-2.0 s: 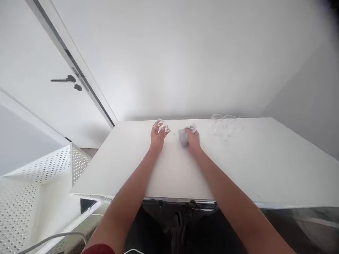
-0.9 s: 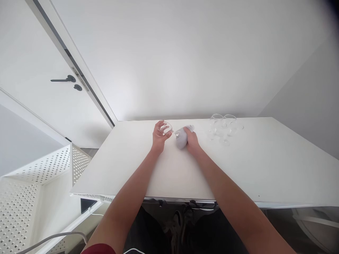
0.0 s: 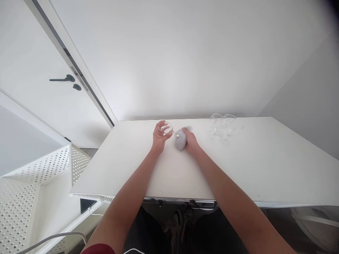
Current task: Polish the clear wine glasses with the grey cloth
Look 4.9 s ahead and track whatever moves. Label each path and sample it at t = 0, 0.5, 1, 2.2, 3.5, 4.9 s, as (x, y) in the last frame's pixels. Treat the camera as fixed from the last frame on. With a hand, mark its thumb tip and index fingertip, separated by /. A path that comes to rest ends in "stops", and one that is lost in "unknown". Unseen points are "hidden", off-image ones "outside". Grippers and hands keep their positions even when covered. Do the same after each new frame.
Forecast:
grey cloth: (181, 139) (182, 138) (182, 137) (176, 144) (184, 142) (174, 137)
clear wine glass: (168, 130) (168, 130) (164, 129) (175, 129) (205, 126) (205, 126)
left hand: (172, 133)/(165, 122) (171, 132)/(164, 122) (167, 130)/(159, 120) (171, 130)/(164, 120) (167, 128)/(165, 138) (169, 128)/(165, 135)
right hand: (184, 128)/(183, 131) (184, 127)/(184, 130) (183, 132)/(183, 130) (177, 146)/(174, 142) (186, 143)/(187, 140) (177, 131)/(177, 132)

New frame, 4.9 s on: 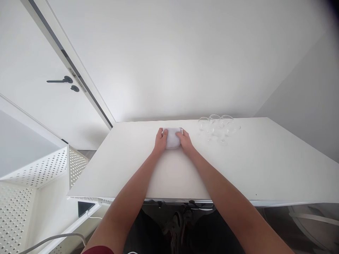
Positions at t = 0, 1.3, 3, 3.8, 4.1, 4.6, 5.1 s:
grey cloth: (173, 138) (178, 151) hidden (178, 155) (178, 155) (170, 173) (169, 172)
clear wine glass: (203, 126) (202, 128) (201, 128) (200, 129) (199, 130) (190, 128) (175, 130)
clear wine glass: (230, 130) (230, 130) (224, 134) (222, 133) (220, 134) (208, 135) (192, 135)
clear wine glass: (216, 128) (216, 128) (216, 128) (214, 130) (211, 131) (201, 131) (186, 132)
clear wine glass: (214, 121) (214, 121) (214, 121) (208, 121) (206, 121) (197, 121) (182, 122)
clear wine glass: (226, 121) (226, 121) (218, 123) (216, 125) (214, 124) (203, 125) (188, 126)
left hand: (168, 129)/(164, 136) (178, 137)/(177, 142) unknown
right hand: (176, 132)/(176, 133) (198, 124)/(197, 122) (209, 126)/(211, 122) (198, 124)/(207, 125) (199, 126)/(205, 124) (187, 123)/(195, 123) (176, 128)/(181, 126)

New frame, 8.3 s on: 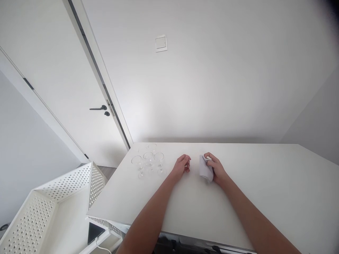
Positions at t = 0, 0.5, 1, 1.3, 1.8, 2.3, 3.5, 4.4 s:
grey cloth: (206, 169) (184, 181) (197, 164) (209, 173) (210, 152) (204, 151) (201, 163) (204, 159)
clear wine glass: (160, 162) (160, 161) (180, 150) (193, 162) (187, 152) (193, 155) (196, 163) (200, 160)
right hand: (205, 163)/(206, 160) (166, 170)/(164, 160) (187, 147)/(189, 149) (201, 156)/(198, 157) (214, 150)/(214, 147) (209, 150)/(212, 155) (203, 156)/(196, 151) (209, 149)/(204, 151)

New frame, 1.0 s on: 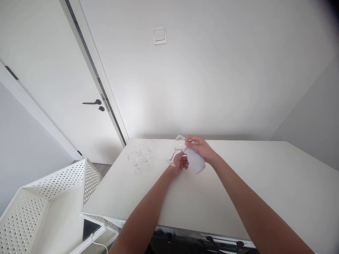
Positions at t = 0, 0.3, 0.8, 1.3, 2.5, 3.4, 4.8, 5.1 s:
grey cloth: (195, 160) (205, 169) (207, 149) (201, 148) (198, 159) (201, 156) (202, 152) (201, 151)
clear wine glass: (178, 147) (190, 158) (184, 149) (190, 152) (193, 159) (197, 156) (194, 151) (194, 150)
left hand: (184, 148)/(189, 157) (187, 151)/(195, 158) (186, 150)/(186, 147) (192, 158)/(187, 151) (195, 165)/(193, 158) (195, 160)/(190, 152) (182, 149)/(180, 159) (185, 149)/(183, 146)
right hand: (185, 143)/(187, 146) (199, 152)/(196, 153) (211, 147)/(211, 144) (206, 146)/(208, 152) (200, 153)/(193, 148) (206, 146)/(201, 147) (210, 147)/(204, 145) (209, 146)/(205, 143)

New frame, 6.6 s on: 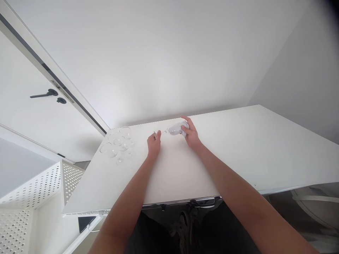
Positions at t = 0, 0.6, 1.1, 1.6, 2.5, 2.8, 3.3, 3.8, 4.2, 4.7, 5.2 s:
grey cloth: (178, 128) (184, 126) (189, 120) (178, 127) (178, 125) (180, 125) (177, 127) stops
left hand: (160, 131)/(156, 141) (169, 137)/(171, 142) (171, 137)/(173, 141) (172, 138)/(173, 141) (169, 136)/(171, 140) (171, 139)/(171, 144) (168, 135)/(171, 139) (167, 135)/(169, 135) (169, 136)/(169, 135) (173, 139)/(170, 138) (171, 139)/(165, 139)
right hand: (182, 126)/(181, 118) (189, 122)/(190, 116) (192, 121)/(193, 116) (185, 123)/(178, 123) (186, 120)/(178, 120) (189, 119)/(183, 119) (185, 121)/(179, 121) (185, 121)/(180, 121) (183, 122)/(178, 121) stops

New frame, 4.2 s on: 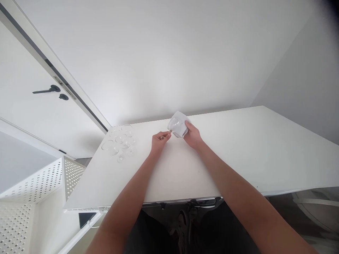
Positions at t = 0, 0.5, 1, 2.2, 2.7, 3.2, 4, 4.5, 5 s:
grey cloth: (179, 124) (177, 124) (179, 124) (178, 127) (172, 135) (173, 136) (174, 138) (178, 133) (173, 140)
clear wine glass: (175, 126) (173, 127) (174, 127) (168, 128) (165, 129) stops
left hand: (171, 135)/(171, 134) (174, 138)/(172, 137) (173, 138)/(167, 138) (171, 134)/(173, 137) (172, 136)/(172, 138) (168, 134)/(168, 132) (166, 131)/(163, 123) stops
right hand: (186, 121)/(180, 120) (186, 120)/(180, 119) (187, 121)/(180, 120) (182, 125)/(184, 127) (172, 134)/(173, 134) (171, 137)/(173, 137) (173, 131)/(168, 134) (179, 128)/(181, 132) (178, 126)/(176, 133)

